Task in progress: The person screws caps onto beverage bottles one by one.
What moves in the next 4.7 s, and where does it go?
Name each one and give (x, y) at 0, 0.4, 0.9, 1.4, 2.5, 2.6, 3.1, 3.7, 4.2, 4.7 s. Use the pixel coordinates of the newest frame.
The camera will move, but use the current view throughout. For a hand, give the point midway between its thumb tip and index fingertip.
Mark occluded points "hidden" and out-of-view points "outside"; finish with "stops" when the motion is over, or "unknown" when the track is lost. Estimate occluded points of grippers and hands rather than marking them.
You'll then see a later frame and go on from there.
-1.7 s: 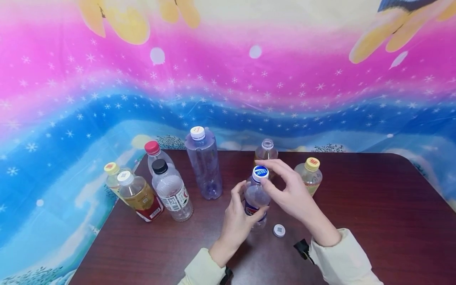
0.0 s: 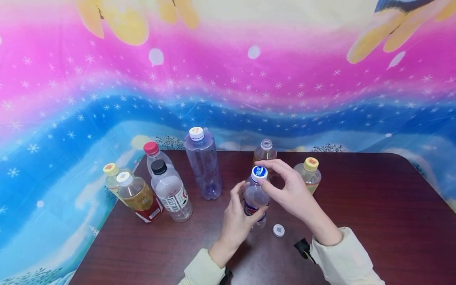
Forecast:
clear Pepsi bottle with blue label: (256, 200) (255, 200) (256, 201) (250, 192) (236, 155) stops
blue and white Pepsi cap: (259, 173) (259, 173) (259, 172) (251, 164) (236, 129) stops
left hand: (257, 195) (257, 195) (256, 198) (249, 191) (237, 154) (236, 154) (235, 153) (239, 156) (263, 160) (266, 156)
right hand: (259, 172) (259, 172) (259, 172) (273, 171) (281, 232) stops

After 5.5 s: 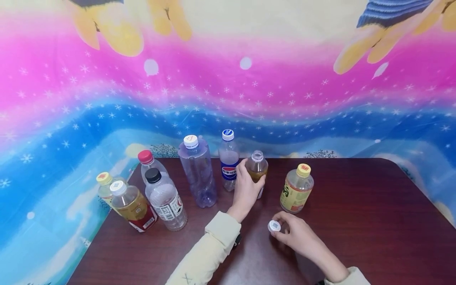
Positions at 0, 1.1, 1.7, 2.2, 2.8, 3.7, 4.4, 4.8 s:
tea bottle with gold and red label: (256, 176) (251, 210) stops
white cap with QR code: (274, 226) (274, 189) (256, 188) stops
left hand: (258, 167) (255, 204) stops
right hand: (274, 229) (275, 191) (258, 189) (256, 191) stops

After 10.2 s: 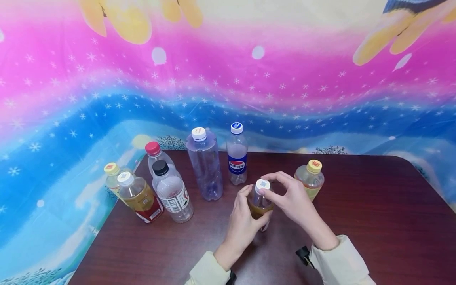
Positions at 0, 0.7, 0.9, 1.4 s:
left hand: (264, 201) (264, 198) (260, 196) (200, 204)
right hand: (264, 186) (264, 186) (268, 183) (346, 191)

